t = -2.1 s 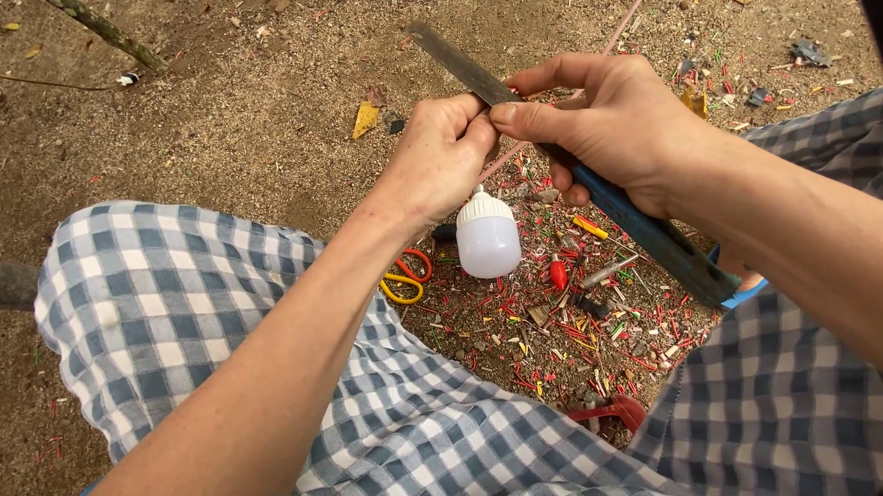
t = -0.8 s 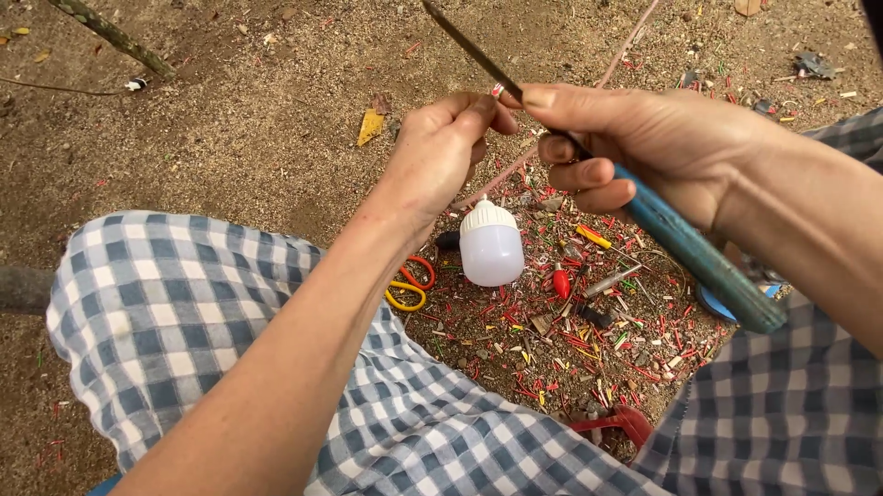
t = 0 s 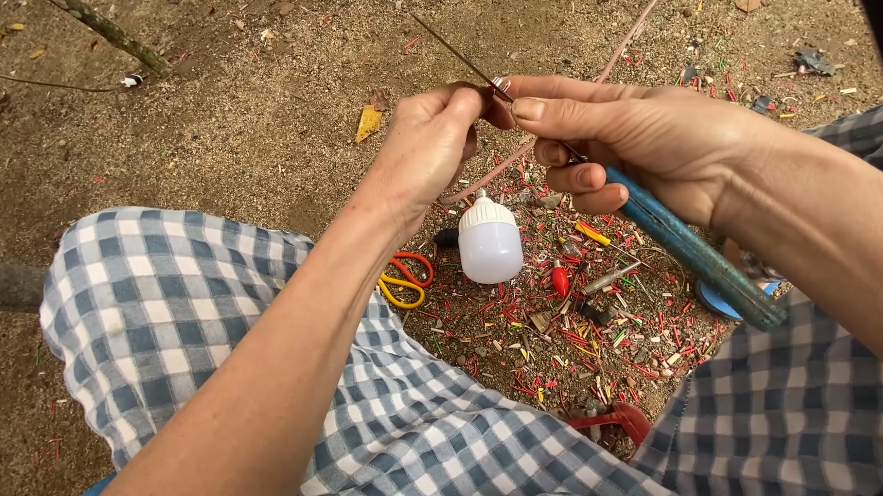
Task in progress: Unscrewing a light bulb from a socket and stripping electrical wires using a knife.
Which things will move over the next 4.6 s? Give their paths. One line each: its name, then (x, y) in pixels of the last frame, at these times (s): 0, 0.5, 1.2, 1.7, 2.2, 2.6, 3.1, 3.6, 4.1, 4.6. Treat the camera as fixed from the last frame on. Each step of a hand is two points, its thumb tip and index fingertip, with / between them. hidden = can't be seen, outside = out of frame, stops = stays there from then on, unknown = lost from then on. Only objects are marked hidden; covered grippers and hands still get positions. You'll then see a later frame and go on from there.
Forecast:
knife with blue handle: (596, 168) (586, 174) (610, 150) (619, 139) (615, 140) (613, 141) (603, 154) (589, 176) (583, 182) (575, 182)
pinkish electrical cable: (508, 163) (512, 171) (530, 173) (505, 153) (513, 113) (523, 184) (537, 228) (544, 249) (556, 262) (564, 263)
left hand: (479, 100)/(510, 125) (474, 100)/(499, 118) (501, 108)/(533, 129) (490, 90)/(516, 118) (499, 86)/(492, 97) (488, 64)/(500, 90) (477, 68)/(498, 111) (483, 101)/(493, 138) (489, 118)/(472, 152) (487, 119)/(470, 142)
right hand: (525, 122)/(502, 96) (511, 126)/(490, 96) (529, 104)/(522, 91) (549, 59)/(522, 96) (545, 57)/(567, 100) (541, 61)/(537, 82) (530, 100)/(490, 69) (520, 123)/(496, 97) (507, 135)/(503, 114) (502, 132)/(484, 100)

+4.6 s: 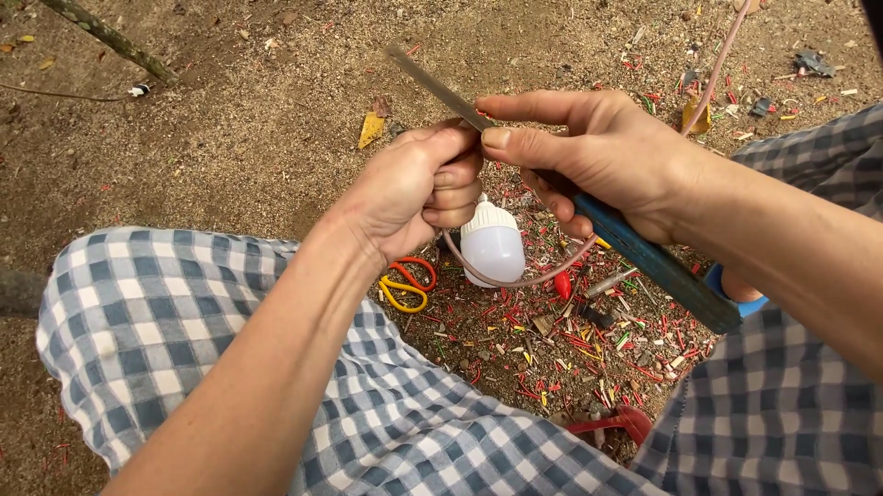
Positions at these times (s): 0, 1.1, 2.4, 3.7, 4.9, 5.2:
knife with blue handle: (566, 190) (571, 189) (559, 175) (566, 174) (577, 163) (578, 169)
pinkish electrical cable: (557, 270) (558, 265) (528, 230) (549, 255) (497, 170) (503, 182)
left hand: (478, 128)/(461, 152) (481, 127)/(479, 155) (455, 100)/(473, 116) (474, 102)/(449, 131) (465, 98)/(501, 122) (460, 99)/(499, 132)
right hand: (491, 143)/(475, 109) (492, 136)/(482, 115) (486, 135)/(469, 67) (493, 126)/(475, 94) (505, 108)/(477, 95) (504, 121)/(476, 93)

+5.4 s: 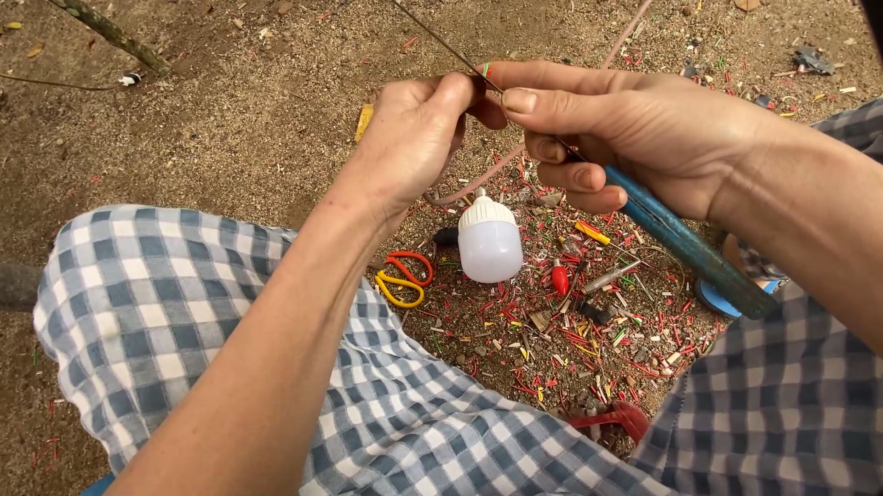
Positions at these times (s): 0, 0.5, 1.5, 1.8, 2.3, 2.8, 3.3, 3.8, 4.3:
knife with blue handle: (586, 161) (583, 166) (563, 177) (559, 184) (563, 182) (581, 166) (574, 171) (577, 179) (572, 171)
pinkish electrical cable: (501, 165) (497, 160) (514, 189) (519, 200) (523, 194) (504, 178) (501, 176) (515, 194) (526, 199)
left hand: (467, 85)/(503, 129) (466, 87)/(496, 134) (472, 102)/(458, 138) (471, 110)/(463, 139) (470, 103)/(473, 135) (470, 95)/(501, 133) (467, 91)/(484, 136) (471, 99)/(463, 138) (472, 90)/(484, 130)
right hand: (514, 112)/(484, 83) (515, 120)/(480, 92) (495, 124)/(488, 90) (492, 131)/(472, 84) (496, 115)/(480, 83) (513, 104)/(491, 64) (499, 118)/(476, 75) (498, 122)/(476, 93) (501, 113)/(478, 81)

